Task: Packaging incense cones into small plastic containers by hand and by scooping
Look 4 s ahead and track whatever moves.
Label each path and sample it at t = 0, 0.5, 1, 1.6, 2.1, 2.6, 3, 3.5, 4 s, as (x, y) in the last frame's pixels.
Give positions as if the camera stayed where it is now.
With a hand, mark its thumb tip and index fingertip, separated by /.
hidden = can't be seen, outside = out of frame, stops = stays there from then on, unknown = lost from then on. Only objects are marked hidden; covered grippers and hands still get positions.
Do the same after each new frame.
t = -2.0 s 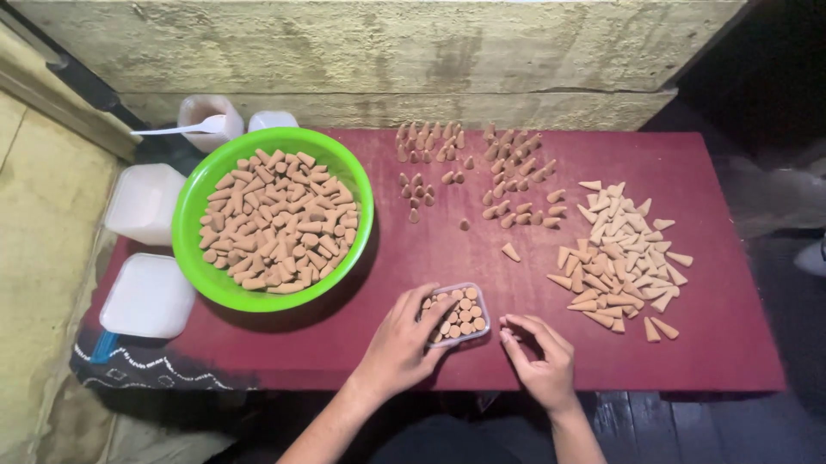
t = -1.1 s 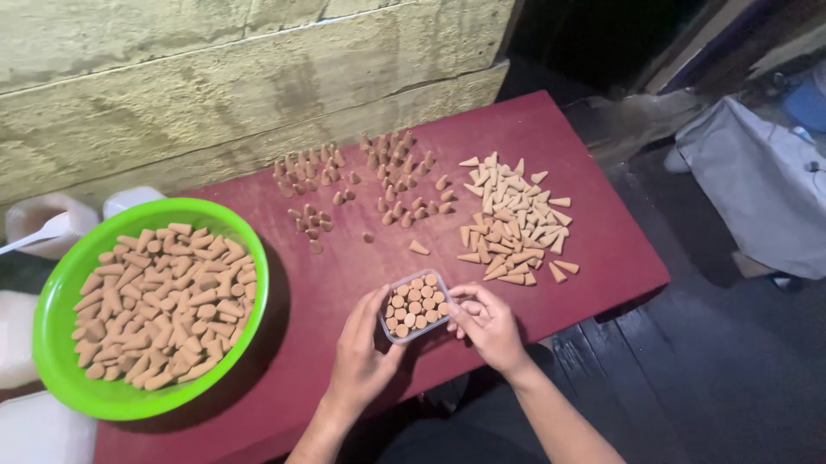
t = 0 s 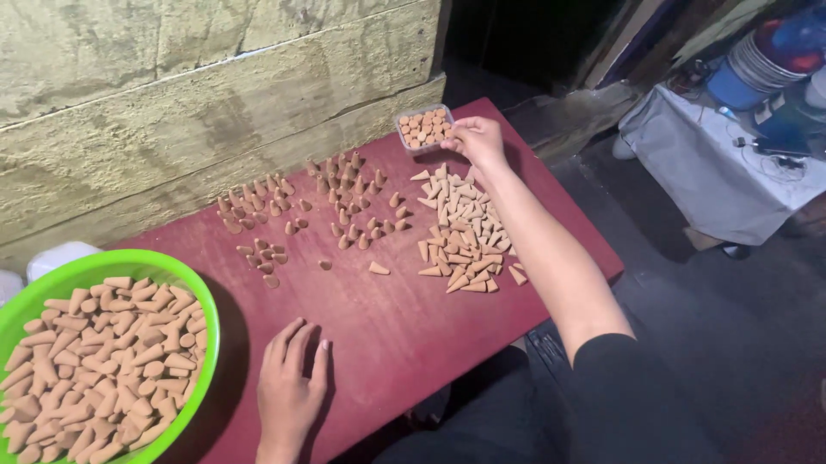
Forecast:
empty clear plastic container: outside outside outside outside outside outside outside (287, 314) (138, 323)
left hand: (324, 344)/(314, 326) (327, 341)/(315, 321) (323, 345)/(322, 336) (8, 428)/outside outside outside (3, 410)/outside (267, 406)/(272, 399) (134, 387)/(18, 323)
right hand: (451, 130)/(451, 125) (454, 160)/(452, 144) (426, 327)/(418, 323) (413, 327)/(405, 324) (410, 327)/(402, 326) (414, 325)/(405, 322) (419, 319)/(412, 318) (342, 326)/(322, 299) (190, 369)/(163, 380)

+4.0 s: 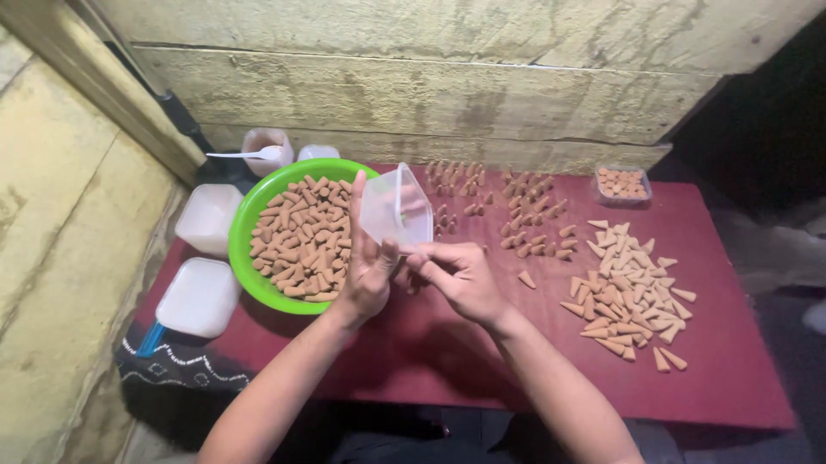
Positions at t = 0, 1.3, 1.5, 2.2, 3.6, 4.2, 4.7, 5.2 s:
empty clear plastic container: (396, 210) (278, 223) (264, 208) (281, 216) (267, 196) (303, 202) (288, 209) (305, 201)
left hand: (399, 244)/(357, 170) (273, 198)/(299, 191) (216, 227)/(255, 159) (264, 176)/(285, 172) (230, 167)/(279, 145) (281, 173)/(302, 152) (252, 181)/(291, 162) (268, 173)/(310, 140)
right hand: (409, 259)/(393, 255) (320, 221)/(296, 214) (305, 232)/(288, 224) (325, 244)/(306, 240) (315, 220)/(324, 211) (312, 210)/(302, 190) (314, 253)/(291, 232) (334, 241)/(311, 197)

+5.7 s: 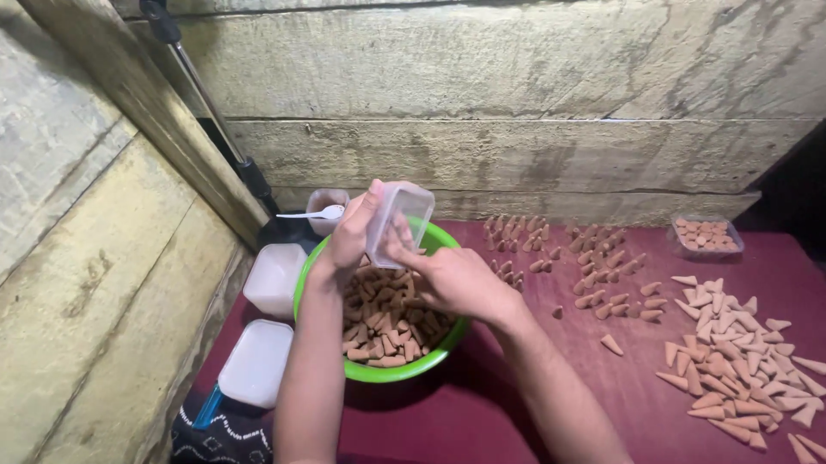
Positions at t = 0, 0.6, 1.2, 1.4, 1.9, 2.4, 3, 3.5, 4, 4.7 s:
empty clear plastic container: (399, 223) (407, 236) (409, 242) (410, 247) (404, 227) (385, 222) (388, 215) (379, 235) (392, 214) (420, 239)
left hand: (380, 193)/(414, 200) (390, 193)/(422, 235) (402, 199)/(429, 227) (403, 200)/(438, 211) (391, 187)/(428, 173) (336, 201)/(395, 169) (383, 185)/(395, 167) (331, 213)/(402, 183) (371, 188)/(399, 166) (406, 209)/(428, 219)
right hand: (420, 283)/(394, 251) (433, 270)/(411, 209) (422, 298)/(401, 268) (424, 286)/(408, 252) (422, 286)/(396, 223) (376, 311)/(354, 254) (399, 253)/(395, 250) (370, 319)/(350, 262) (398, 263)/(401, 262) (449, 248)/(432, 229)

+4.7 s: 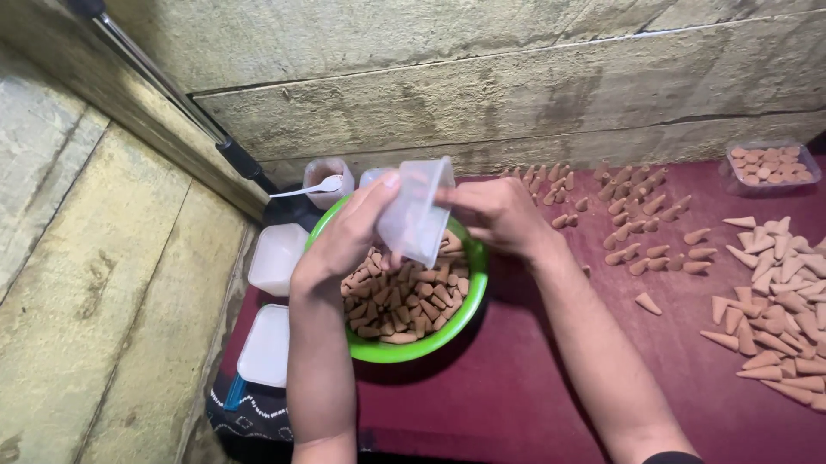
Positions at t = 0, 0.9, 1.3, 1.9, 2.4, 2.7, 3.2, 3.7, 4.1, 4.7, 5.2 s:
empty clear plastic container: (417, 210) (414, 213) (401, 204) (386, 200) (368, 208) (365, 207) (385, 196) (378, 204) (392, 211) (408, 209) (418, 200)
left hand: (393, 180)/(423, 186) (390, 185)/(418, 154) (386, 179)/(420, 153) (339, 164)/(385, 134) (296, 201)/(358, 141) (292, 208)/(351, 141) (321, 171)/(372, 128) (309, 194)/(360, 136) (340, 190)/(397, 150) (386, 182)/(422, 157) (378, 262)/(402, 123)
right hand: (453, 215)/(431, 197) (454, 202)/(426, 182) (444, 203)/(421, 183) (403, 273)/(378, 211) (417, 265)/(373, 209) (392, 284)/(360, 230) (416, 269)/(385, 253) (404, 280)/(368, 222) (403, 276)/(375, 247) (444, 246)/(398, 227) (450, 214)/(419, 202)

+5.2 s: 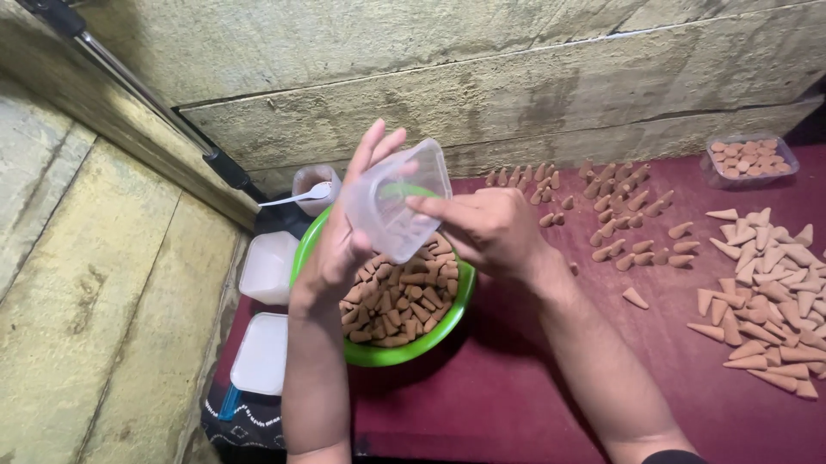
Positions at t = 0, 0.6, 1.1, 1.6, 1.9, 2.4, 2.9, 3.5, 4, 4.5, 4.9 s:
empty clear plastic container: (399, 201) (374, 213) (401, 208) (392, 203) (391, 208) (391, 210) (346, 217) (355, 195) (391, 207) (346, 210) (367, 212)
left hand: (355, 263)/(380, 126) (314, 216)/(359, 141) (350, 175)/(401, 140) (345, 170)/(387, 136) (341, 173)/(388, 142) (339, 174)/(389, 145) (274, 216)/(341, 150) (305, 192)/(341, 134) (370, 181)/(396, 144) (283, 197)/(339, 147) (300, 196)/(360, 152)
right hand: (433, 214)/(402, 203) (401, 285)/(365, 242) (418, 270)/(380, 232) (413, 260)/(374, 227) (425, 266)/(369, 222) (414, 272)/(360, 230) (382, 287)/(349, 231) (387, 262)/(382, 265) (414, 229)/(411, 192) (368, 293)/(339, 226) (368, 313)/(333, 251)

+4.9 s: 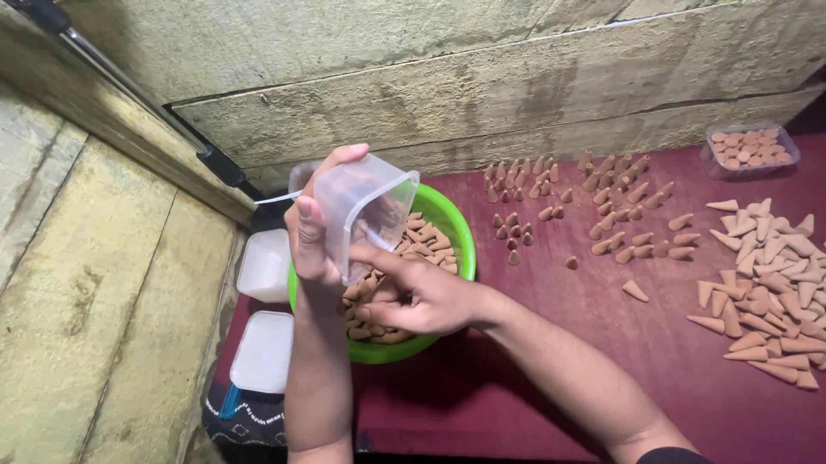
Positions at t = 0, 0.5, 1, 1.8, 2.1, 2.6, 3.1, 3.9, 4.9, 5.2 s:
empty clear plastic container: (364, 210) (369, 194) (407, 218) (386, 211) (393, 247) (377, 205) (382, 205) (362, 203) (359, 203) (343, 215)
left hand: (294, 195)/(355, 149) (328, 165)/(358, 131) (386, 206)/(417, 177) (340, 194)/(353, 140) (365, 216)/(397, 191) (352, 169)/(380, 156) (364, 166)/(395, 153) (292, 176)/(357, 137) (305, 218)/(344, 158) (284, 231)/(318, 175)
right hand: (366, 311)/(330, 250) (401, 250)/(361, 214) (442, 214)/(411, 210) (424, 224)/(396, 229) (444, 208)/(420, 214) (438, 209)/(420, 203) (427, 219)/(389, 181) (364, 300)/(336, 236) (388, 287)/(364, 214) (370, 316)/(336, 255)

